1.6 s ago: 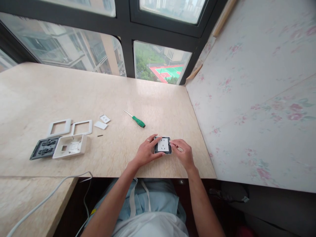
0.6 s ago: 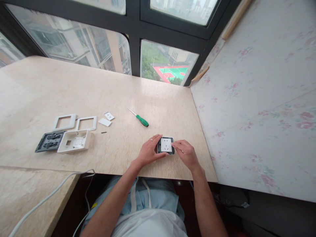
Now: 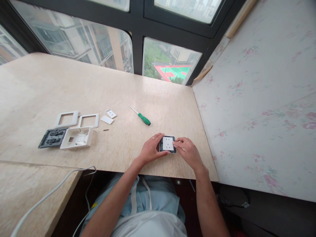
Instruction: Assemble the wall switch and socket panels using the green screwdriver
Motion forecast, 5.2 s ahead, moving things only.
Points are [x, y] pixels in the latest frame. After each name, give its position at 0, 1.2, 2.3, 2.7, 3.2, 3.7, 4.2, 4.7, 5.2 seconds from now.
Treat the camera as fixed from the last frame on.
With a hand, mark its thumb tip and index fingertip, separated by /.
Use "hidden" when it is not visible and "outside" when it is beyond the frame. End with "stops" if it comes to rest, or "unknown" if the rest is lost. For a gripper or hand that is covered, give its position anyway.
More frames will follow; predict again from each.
small dark screw: [106, 130] [106, 130] [106, 130] [109, 131] hidden hidden hidden [140, 133] [163, 141]
left hand: [169, 153]/[165, 135] [170, 155]/[165, 133] [104, 135]/[105, 133] [107, 133]/[108, 135] [112, 132]/[112, 128] [115, 138]/[116, 136] [114, 140]/[116, 137] [140, 132]/[140, 131] [161, 140]/[164, 140]
right hand: [175, 145]/[171, 143] [170, 155]/[176, 136] [171, 153]/[177, 138] [171, 153]/[177, 138] [171, 153]/[177, 137] stops

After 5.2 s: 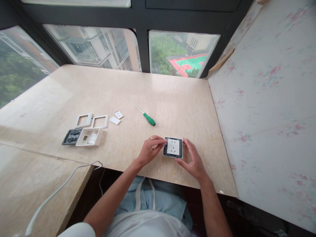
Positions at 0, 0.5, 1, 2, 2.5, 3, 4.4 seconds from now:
left hand: [164, 143]/[168, 142] [164, 145]/[170, 144] [164, 145]/[171, 146] [166, 146]/[172, 146] [167, 147]/[171, 148] [165, 151]/[170, 148] [171, 158]/[170, 140]
right hand: [176, 158]/[185, 139] [177, 158]/[185, 139] [177, 158]/[178, 143] [177, 158]/[178, 144] [177, 158]/[178, 143] [177, 158]/[178, 143] [180, 156]/[179, 147]

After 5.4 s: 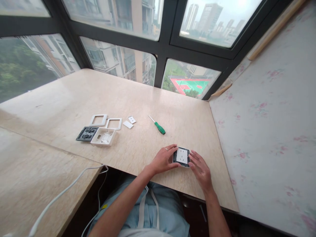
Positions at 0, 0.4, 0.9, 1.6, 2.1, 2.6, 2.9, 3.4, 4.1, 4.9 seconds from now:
green screwdriver: [158, 126] [158, 126] [158, 126] [201, 122] [216, 148] [209, 149] [208, 148] [205, 148] [207, 151] [207, 151]
right hand: [190, 163]/[189, 155] [193, 155]/[191, 149] [155, 132]/[158, 127] [206, 123]/[209, 118] [222, 150]/[225, 140] [214, 149]/[217, 141] [209, 149]/[215, 141] [211, 150]/[214, 136] [218, 152]/[215, 138] [209, 151]/[212, 139]

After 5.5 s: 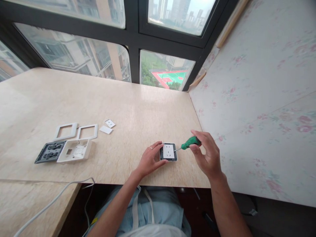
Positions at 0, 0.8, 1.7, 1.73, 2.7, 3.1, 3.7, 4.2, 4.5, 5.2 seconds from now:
left hand: [166, 161]/[164, 146] [166, 161]/[164, 145] [173, 161]/[170, 143] stops

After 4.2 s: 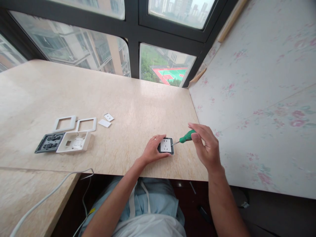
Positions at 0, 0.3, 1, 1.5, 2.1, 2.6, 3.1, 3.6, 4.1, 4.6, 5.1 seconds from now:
right hand: [192, 135]/[189, 124] [189, 137]/[187, 123] [188, 134]/[185, 124] [191, 137]/[186, 123] [198, 138]/[191, 124] [190, 137]/[189, 127] [193, 136]/[191, 122] [186, 136]/[183, 129] [181, 132]/[182, 128] [174, 133]/[185, 135] [189, 131]/[197, 136]

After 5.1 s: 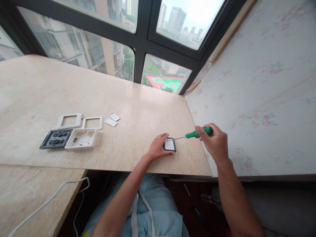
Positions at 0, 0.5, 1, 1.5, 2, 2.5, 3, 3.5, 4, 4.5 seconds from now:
green screwdriver: [195, 134] [196, 146] [192, 136] [185, 128] [185, 127] [182, 129] [180, 128] [180, 129] stops
left hand: [175, 155]/[170, 135] [164, 153]/[162, 135] [165, 152]/[163, 134] [166, 152]/[164, 136] [167, 149]/[165, 136] [167, 150]/[166, 137] [167, 150]/[166, 137] [167, 150]/[166, 137] [166, 149]/[167, 141] [166, 148]/[167, 142]
right hand: [195, 127]/[200, 132] [202, 138]/[201, 140] [198, 129]/[197, 131] [184, 121]/[186, 124] [183, 122]/[185, 125] [179, 124]/[182, 127] [177, 123]/[180, 127] stops

